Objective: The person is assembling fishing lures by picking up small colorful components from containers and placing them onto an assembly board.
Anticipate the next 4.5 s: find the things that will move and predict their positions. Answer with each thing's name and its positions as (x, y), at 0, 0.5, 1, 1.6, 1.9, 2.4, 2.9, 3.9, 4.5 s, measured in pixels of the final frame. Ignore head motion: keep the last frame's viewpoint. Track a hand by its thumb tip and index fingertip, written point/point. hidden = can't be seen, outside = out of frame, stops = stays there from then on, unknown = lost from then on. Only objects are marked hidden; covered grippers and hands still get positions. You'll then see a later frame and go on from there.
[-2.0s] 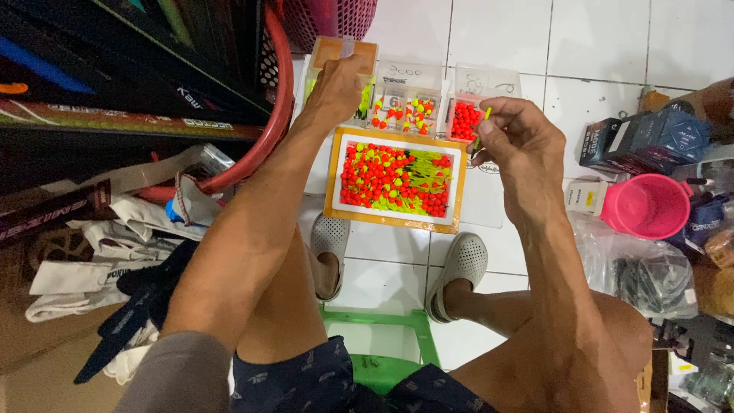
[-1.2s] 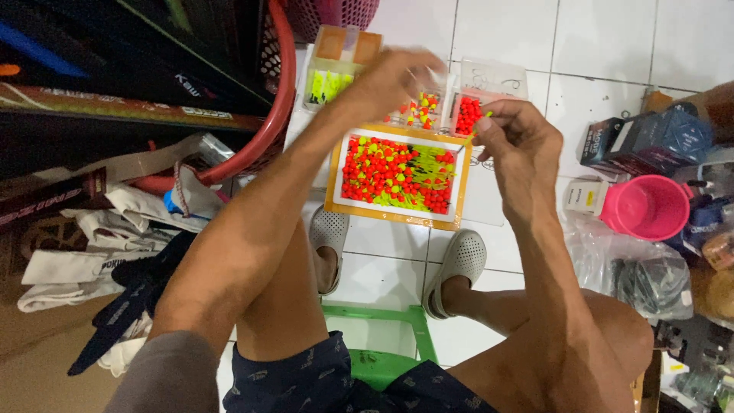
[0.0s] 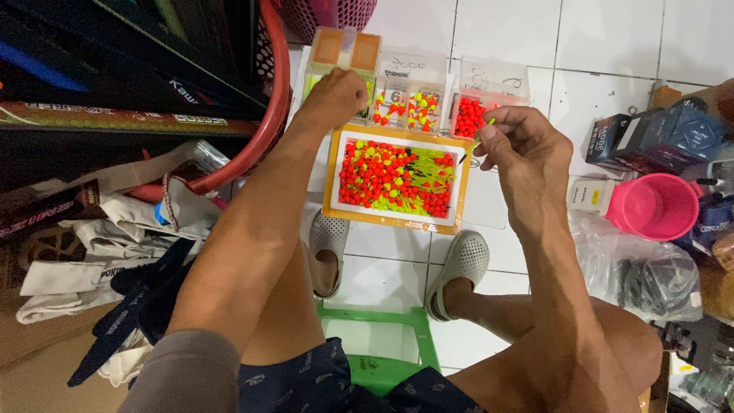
yellow-green stick float with black stem: (483, 133) (480, 133) (451, 135) (329, 73) hidden hidden hidden hidden hidden
red and yellow ball float: hidden hidden hidden hidden hidden hidden hidden (440, 119) (400, 100)
left hand: (357, 98)/(364, 109) (338, 75)/(351, 67) (444, 142)/(465, 132) (310, 76)/(335, 62) (321, 82)/(331, 63) (424, 309)/(422, 302) (412, 293)/(422, 297) (418, 297)/(433, 289) (421, 297)/(432, 289)
right hand: (482, 129)/(487, 119) (481, 130)/(485, 119) (456, 130)/(453, 124) (453, 158)/(448, 151) (444, 190)/(440, 185) (422, 203)/(414, 191) (423, 191)/(412, 175) (439, 116)/(434, 119) (407, 95)/(404, 91)

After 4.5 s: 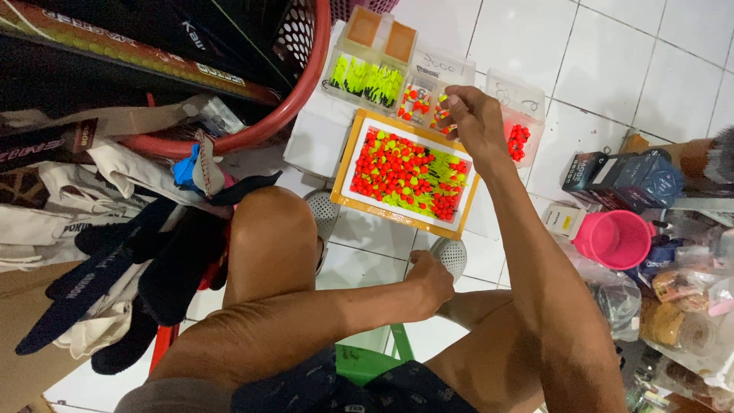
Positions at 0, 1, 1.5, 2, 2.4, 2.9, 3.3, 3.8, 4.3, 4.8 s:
right hand: (454, 97)/(447, 92) (443, 180)/(434, 177) (452, 189)/(443, 183) (442, 198)/(428, 190) (443, 192)/(435, 185) (442, 190)/(437, 184) (437, 182)/(433, 167) (434, 180)/(424, 169) stops

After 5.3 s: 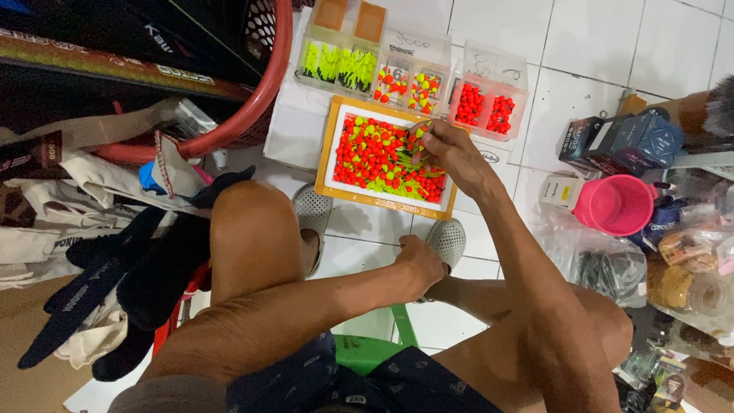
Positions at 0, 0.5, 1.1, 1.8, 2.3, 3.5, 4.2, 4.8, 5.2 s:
red and yellow ball float: (419, 134) (423, 132) (435, 84) (448, 96) (453, 126) (452, 139) (445, 147) hidden hidden
right hand: (425, 135)/(411, 135) (427, 132)/(416, 130) (429, 83)/(421, 93) (440, 106)/(439, 84) (469, 102)/(455, 96) (456, 149)/(449, 135) (438, 165)/(453, 150) (481, 109)/(459, 109) (481, 102)/(473, 102)

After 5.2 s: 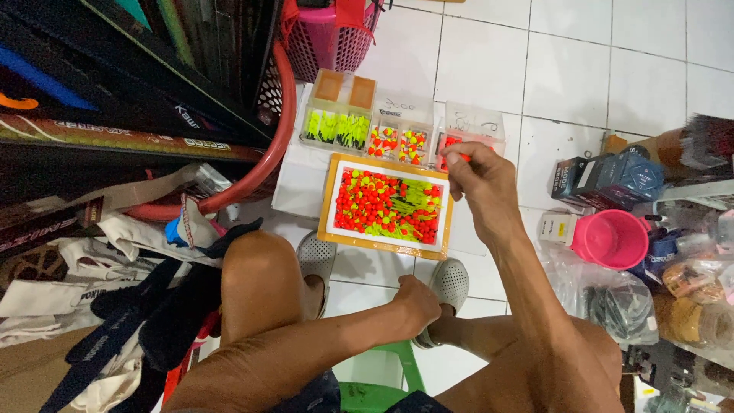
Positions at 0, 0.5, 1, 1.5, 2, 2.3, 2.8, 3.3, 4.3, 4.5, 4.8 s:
yellow-green stick float with black stem: hidden hidden hidden hidden hidden hidden hidden hidden (426, 201) (424, 200) (434, 183)
left hand: (403, 324)/(414, 316) (410, 337)/(430, 312) (409, 331)/(440, 311) (410, 318)/(423, 314) (408, 320)/(422, 313) (409, 321)/(424, 314) (410, 309)/(419, 305) (391, 243)/(394, 234) (421, 199)/(417, 190) (421, 196)/(425, 191) (417, 192)/(423, 191)
right hand: (449, 158)/(444, 158) (420, 165)/(425, 177) (409, 137)/(410, 122) (434, 186)/(429, 178) (415, 209)/(411, 208) (408, 210)/(404, 205) (416, 204)/(409, 202) (423, 204)/(416, 203) (432, 183)/(430, 170) (432, 184)/(429, 172) (445, 173)/(441, 163)

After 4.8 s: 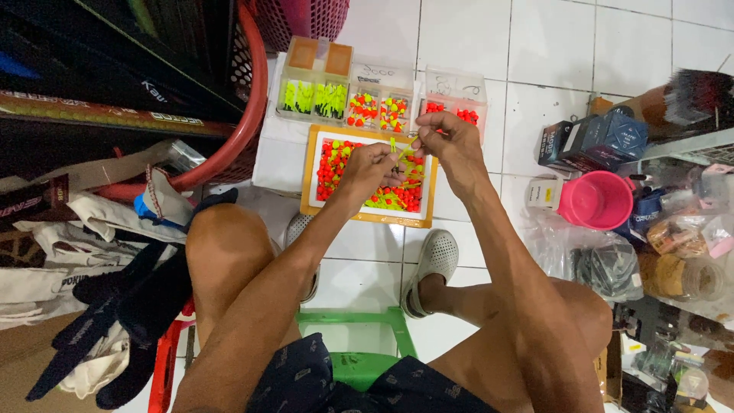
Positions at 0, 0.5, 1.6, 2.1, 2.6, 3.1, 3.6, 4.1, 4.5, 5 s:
yellow-green stick float with black stem: (393, 147) (384, 134) hidden (369, 79) (301, 76) hidden hidden hidden hidden hidden
yellow-green stick float with black stem: (412, 143) (395, 141) (396, 144) (450, 120) (472, 109) (462, 113) (454, 116) (446, 109) (441, 109) (375, 47)
left hand: (396, 155)/(403, 154) (387, 138)/(394, 137) (399, 156)/(403, 152) (368, 90)/(379, 91) (298, 83)/(312, 72) (319, 94)/(323, 79) (317, 90)/(320, 77) (438, 121)/(460, 96) (434, 124)/(457, 87) (375, 65)/(384, 36)
right hand: (422, 131)/(417, 122) (404, 152)/(399, 138) (399, 147)/(400, 145) (452, 114)/(454, 118) (476, 99)/(476, 104) (466, 104)/(465, 107) (459, 105)/(456, 111) (444, 110)/(441, 111) stops

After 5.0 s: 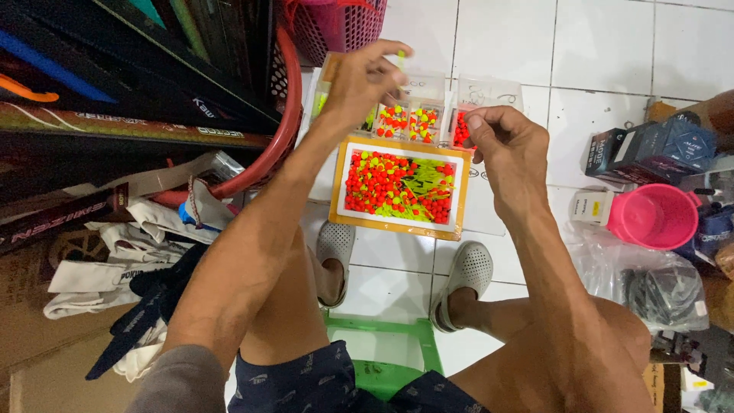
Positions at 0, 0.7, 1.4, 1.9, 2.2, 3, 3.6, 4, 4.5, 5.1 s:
left hand: (401, 78)/(410, 49) (339, 100)/(359, 86) (386, 81)/(398, 70) (371, 93)/(404, 80) (446, 194)/(448, 192) (436, 169)/(441, 170) (344, 116)/(354, 110) (346, 124)/(359, 108) (346, 119)/(361, 105) (348, 118)/(368, 103)
right hand: (473, 119)/(467, 118) (463, 125)/(462, 128) (443, 169)/(438, 171) (434, 175)/(424, 167) (435, 186)/(430, 183) (448, 167)/(446, 172) (471, 152)/(466, 151) (464, 155)/(461, 157) (456, 160)/(454, 163) (456, 158)/(451, 159)

